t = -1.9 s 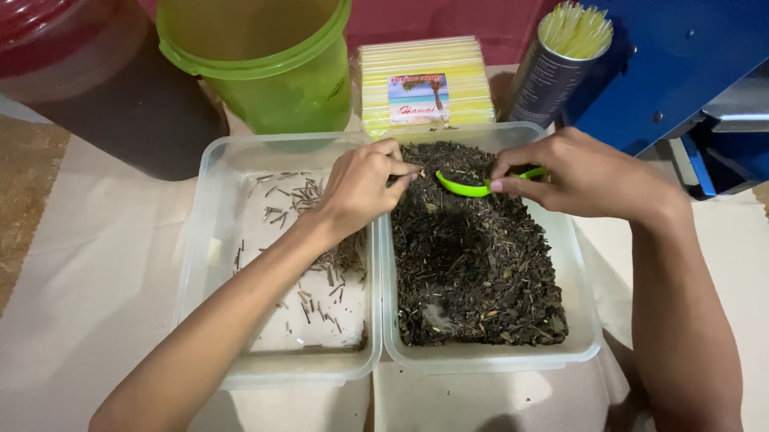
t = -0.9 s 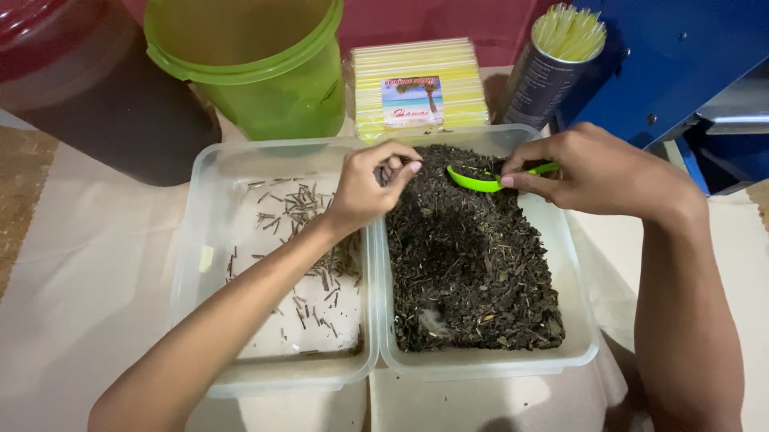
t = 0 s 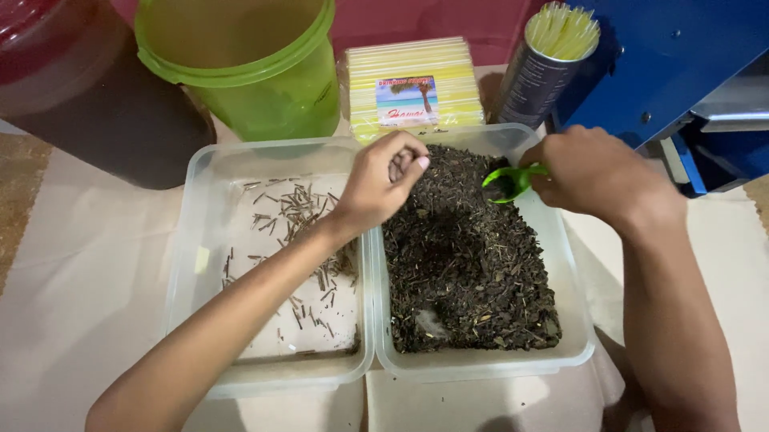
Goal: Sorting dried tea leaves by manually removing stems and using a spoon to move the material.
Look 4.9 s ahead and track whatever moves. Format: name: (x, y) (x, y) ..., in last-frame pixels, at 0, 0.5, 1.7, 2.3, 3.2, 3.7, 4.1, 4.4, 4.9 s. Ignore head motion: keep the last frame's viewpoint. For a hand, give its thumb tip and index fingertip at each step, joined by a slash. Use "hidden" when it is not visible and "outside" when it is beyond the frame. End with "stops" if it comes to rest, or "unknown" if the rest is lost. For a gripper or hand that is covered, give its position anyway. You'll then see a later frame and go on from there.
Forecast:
green plastic spoon: (517, 179) (498, 175) (490, 173) (490, 173) (490, 173) (504, 169) (514, 172) (506, 140) (503, 151)
right hand: (548, 188)/(528, 174) (475, 171)/(472, 162) (440, 167)/(432, 163) (440, 168)/(431, 167) (437, 171)/(430, 167) (508, 150)/(538, 121) (512, 138)/(522, 101) (513, 123)/(513, 119) (511, 146)/(519, 146)

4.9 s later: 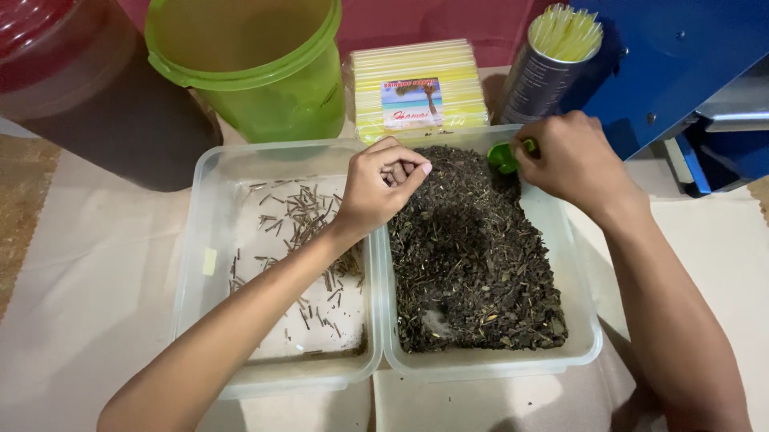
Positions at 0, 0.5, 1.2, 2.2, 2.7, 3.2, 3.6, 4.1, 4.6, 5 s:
green plastic spoon: (509, 154) (506, 173) (499, 180) (522, 155) (482, 148) (523, 266) (522, 303) (486, 253) (479, 195) (516, 147)
right hand: (518, 149)/(526, 149) (490, 178)/(476, 181) (482, 189)/(472, 196) (508, 155)/(518, 148) (499, 151)/(506, 143) (565, 261)/(528, 258) (544, 291)/(527, 286) (489, 255)/(490, 251) (490, 202)/(488, 185) (526, 145)/(538, 131)

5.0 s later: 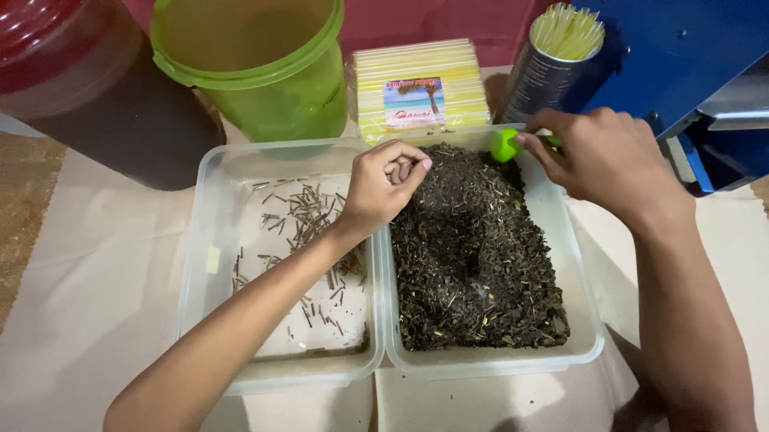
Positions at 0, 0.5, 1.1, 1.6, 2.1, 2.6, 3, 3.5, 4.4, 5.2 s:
green plastic spoon: (513, 143) (519, 148) (466, 150) stops
right hand: (525, 143)/(537, 129) (517, 137)/(525, 128) (492, 189)/(488, 186) (481, 178)/(475, 171) (454, 179)/(449, 169) (453, 184)/(448, 172) (450, 180)/(448, 167) (448, 185)/(449, 164) (461, 172)/(462, 157) (445, 176)/(440, 165)

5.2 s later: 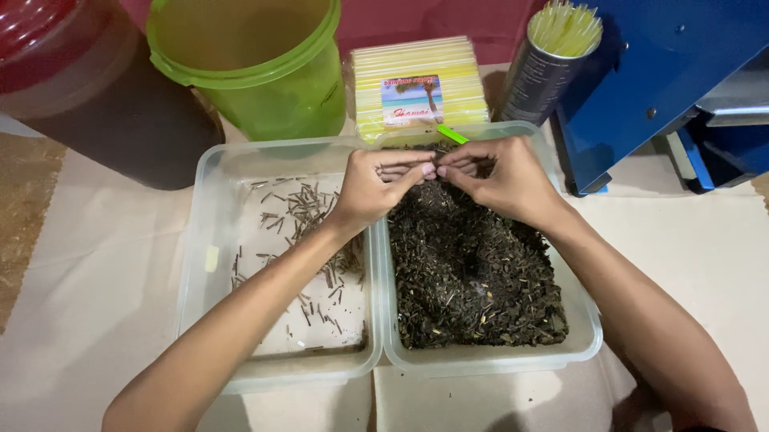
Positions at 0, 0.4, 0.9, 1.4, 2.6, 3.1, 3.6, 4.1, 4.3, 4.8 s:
bunch of brown tea stems: (346, 257) (346, 257) (346, 257) (346, 257) (346, 257) (346, 257) (316, 253) (320, 233) (316, 224) (342, 248)
left hand: (426, 168)/(435, 152) (428, 168)/(435, 152) (425, 171)/(432, 151) (432, 175)/(438, 161) (384, 181)/(386, 164) (295, 217)/(297, 200) (295, 289)/(304, 204) (320, 246)/(309, 235) (304, 233)/(303, 220) (333, 201)/(324, 203)
right hand: (443, 175)/(438, 164) (443, 175)/(435, 164) (442, 174)/(438, 161) (445, 179)/(437, 172) (394, 189)/(386, 180) (327, 232)/(320, 226) (341, 288)/(298, 243) (336, 240)/(313, 235) (316, 236)/(295, 212) (339, 205)/(334, 197)

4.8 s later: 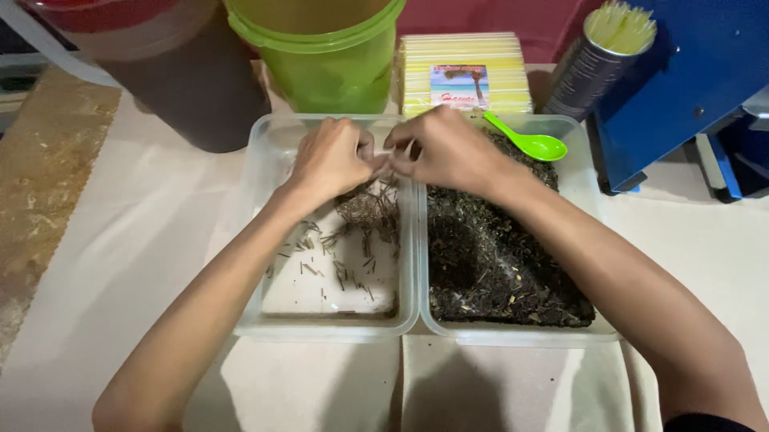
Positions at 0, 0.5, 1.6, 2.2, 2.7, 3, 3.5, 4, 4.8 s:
green plastic spoon: (523, 140) (523, 140) (546, 124) (531, 114) (526, 112) (530, 114) (554, 118) (550, 126) (568, 111)
left hand: (380, 168)/(370, 170) (425, 152)/(430, 143) (441, 150)/(439, 150) (463, 142)/(470, 137) (471, 130)/(480, 126) (464, 113)/(467, 113) (479, 134)/(475, 130) (471, 132)/(472, 127) (465, 125)/(466, 123)
right hand: (392, 168)/(386, 161) (518, 137)/(512, 126) (538, 137)/(543, 126) (520, 128)/(516, 125) (516, 122)/(510, 114) (521, 122)/(515, 109) (544, 110)/(556, 56) (527, 122)/(535, 88) (481, 163)/(476, 160)

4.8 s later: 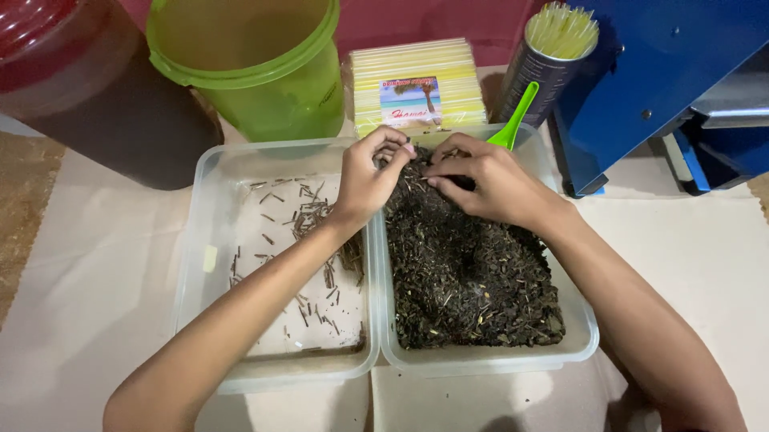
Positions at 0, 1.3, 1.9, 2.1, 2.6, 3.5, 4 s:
left hand: (412, 147)/(413, 144) (427, 163)/(427, 160) (429, 177)/(427, 177) (431, 175)/(430, 174) (428, 169)/(428, 169) (425, 160)/(429, 159) (429, 167)/(428, 167)
right hand: (433, 184)/(427, 181) (442, 168)/(437, 163) (440, 176)/(430, 173) (439, 175)/(433, 171) (444, 169)/(439, 159) (447, 171)/(439, 163) (444, 175)/(433, 153)

